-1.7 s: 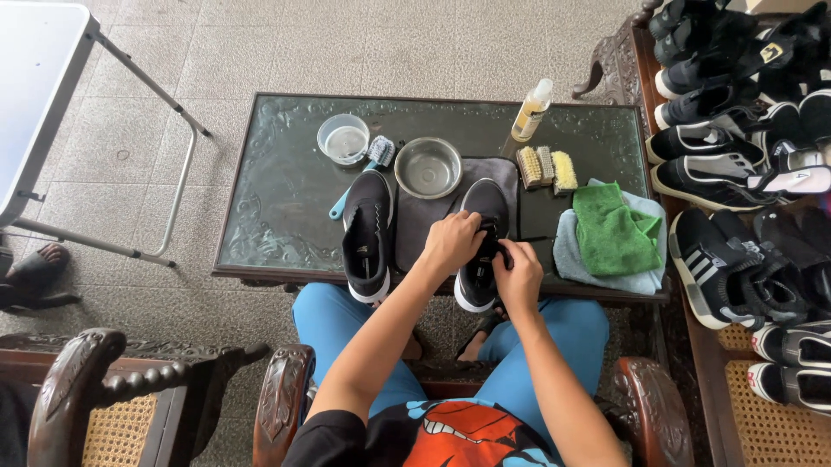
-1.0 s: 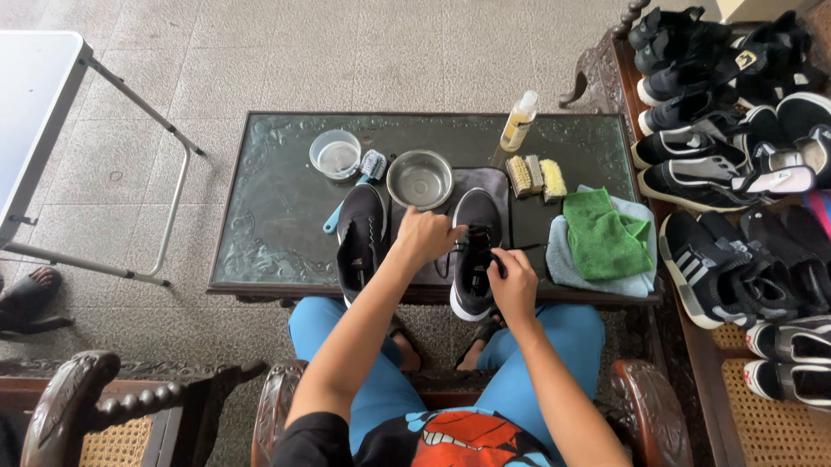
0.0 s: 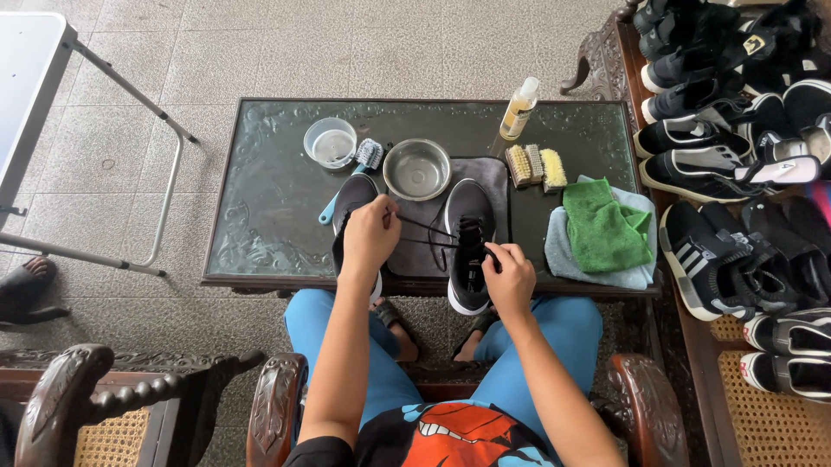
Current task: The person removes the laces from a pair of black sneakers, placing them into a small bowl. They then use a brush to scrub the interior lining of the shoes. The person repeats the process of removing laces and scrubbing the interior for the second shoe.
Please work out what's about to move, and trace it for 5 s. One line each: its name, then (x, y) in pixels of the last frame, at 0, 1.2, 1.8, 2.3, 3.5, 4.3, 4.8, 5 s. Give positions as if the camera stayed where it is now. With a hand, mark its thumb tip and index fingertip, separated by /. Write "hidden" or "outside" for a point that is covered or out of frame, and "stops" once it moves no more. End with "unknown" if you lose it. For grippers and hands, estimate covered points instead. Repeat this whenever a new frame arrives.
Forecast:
black shoelace: (439, 233) (454, 235) (461, 230) (461, 229) (451, 234) (444, 236) (455, 233) (471, 227)
left hand: (394, 219)/(396, 214) (430, 215)/(424, 207) (450, 240)/(440, 245) (456, 244)/(451, 242) (455, 248)/(452, 241) (453, 248)/(449, 242) (452, 249)/(447, 244) (435, 245)/(434, 239)
right hand: (493, 257)/(488, 247) (487, 254)/(476, 241) (460, 243)/(459, 247) (464, 249)/(459, 244) (462, 249)/(461, 250) (464, 254)/(459, 237) (474, 234)/(473, 236) (531, 210)/(527, 214)

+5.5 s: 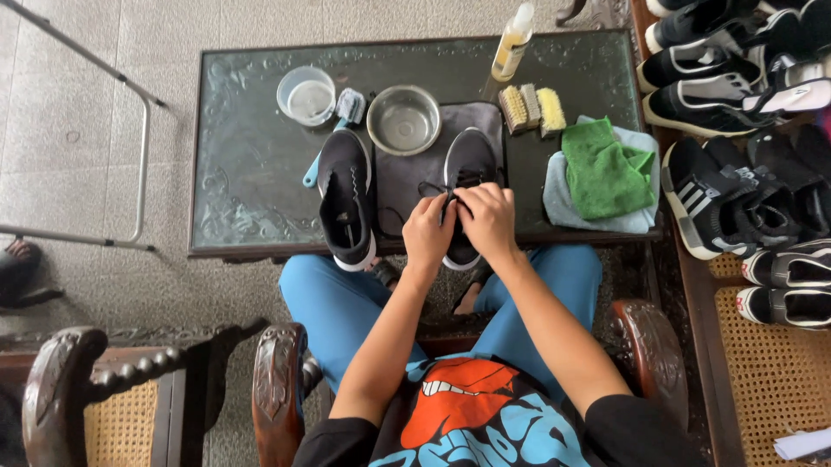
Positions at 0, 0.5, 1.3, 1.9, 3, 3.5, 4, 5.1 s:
black shoelace: (453, 187) (447, 188) (451, 187) (459, 184) (476, 180) (493, 179) (504, 181) (455, 179)
left hand: (452, 202)/(447, 197) (455, 203)/(442, 195) (450, 202)/(442, 193) (439, 201)/(437, 196) (461, 176)/(465, 186) (474, 187)/(474, 181) (469, 190)/(480, 179) (424, 144)/(431, 149)
right hand: (459, 206)/(455, 193) (458, 202)/(453, 188) (465, 193)/(462, 191) (483, 194)/(482, 194) (487, 217)/(489, 175) (487, 217)/(487, 178) (487, 217)/(490, 176) (489, 215)/(476, 185)

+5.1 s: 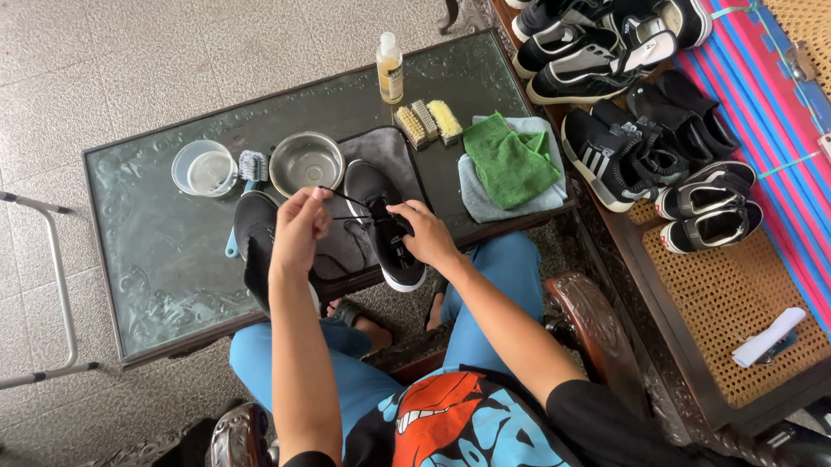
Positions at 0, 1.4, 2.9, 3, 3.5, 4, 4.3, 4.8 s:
black shoelace: (360, 215) (337, 235) (367, 223) (364, 225) (382, 212) (370, 215) (379, 212) (389, 207)
left hand: (317, 192)/(327, 194) (284, 236)/(300, 250) (337, 223)/(347, 222) (329, 224)/(342, 225) (369, 238)/(361, 236) stops
right hand: (410, 235)/(389, 211) (407, 238)/(387, 213) (409, 239)/(386, 208) (403, 239)/(382, 209) (406, 201)/(405, 200) (373, 221)/(379, 229) (412, 196)/(413, 177) (424, 186)/(424, 185)

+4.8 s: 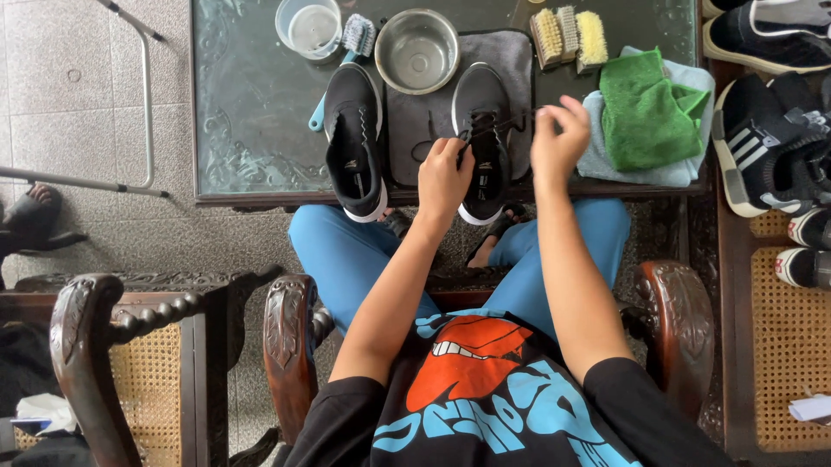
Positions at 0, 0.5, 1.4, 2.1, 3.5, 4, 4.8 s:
black shoelace: (495, 126) (482, 124) (519, 117) (514, 109) (492, 117) (512, 108) (515, 112)
left hand: (468, 148)/(463, 148) (468, 150)/(463, 149) (482, 138)/(484, 123) (483, 137)/(463, 123) (463, 150)/(457, 160) stops
right hand: (543, 113)/(545, 112) (478, 142)/(480, 141) (506, 156)/(515, 117) (500, 143)/(491, 116) (501, 116)/(503, 96) (544, 87)/(546, 91) (535, 111)/(533, 102)

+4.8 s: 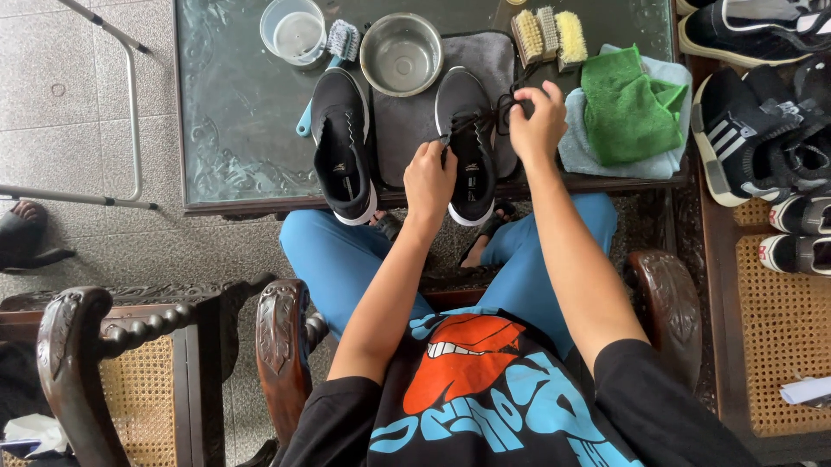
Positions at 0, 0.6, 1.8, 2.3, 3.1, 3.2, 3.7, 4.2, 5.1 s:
black shoelace: (499, 112) (482, 115) (521, 106) (515, 107) (513, 112) (510, 112) (512, 112) (490, 120) (499, 115)
left hand: (446, 150)/(442, 164) (451, 151)/(445, 167) (465, 116)/(470, 83) (465, 132)/(463, 128) (464, 137)/(467, 134) (461, 138)/(459, 130) (451, 121)/(451, 121) (404, 120)/(399, 123) (461, 148)/(465, 145)
right hand: (518, 110)/(515, 101) (487, 122)/(491, 126) (494, 150)/(491, 137) (492, 150)/(491, 134) (491, 151)/(491, 137) (492, 151)/(491, 137) (491, 151)/(490, 135) (494, 151)/(487, 138) (487, 154)/(486, 137)

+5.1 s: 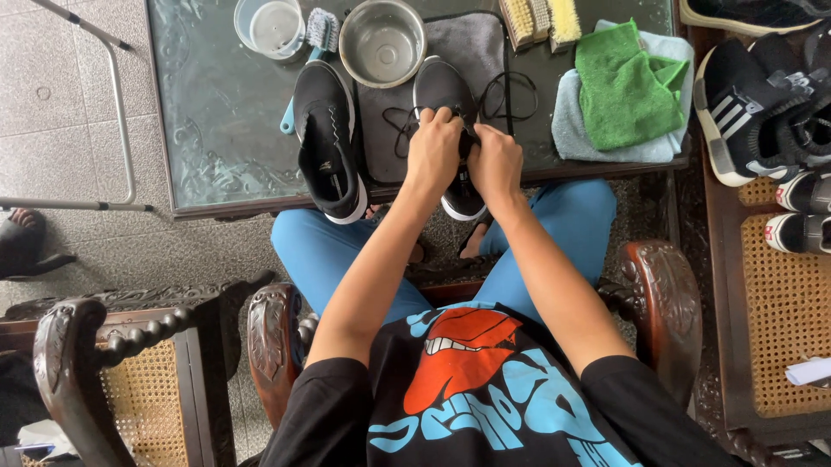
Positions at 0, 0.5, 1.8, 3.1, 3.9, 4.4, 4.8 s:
black shoelace: (488, 104) (468, 107) (478, 98) (500, 84) (510, 79) stops
left hand: (450, 140)/(454, 137) (394, 125)/(364, 107) (431, 140)/(429, 153) (427, 143)/(425, 154) (441, 145)/(425, 99) (462, 111)/(454, 120) (448, 121)/(446, 94)
right hand: (478, 145)/(476, 127) (466, 142)/(479, 110) (511, 64)/(513, 66) (545, 66)/(539, 72) (479, 107)/(500, 86) (490, 130)/(488, 125) (480, 137)/(480, 131)

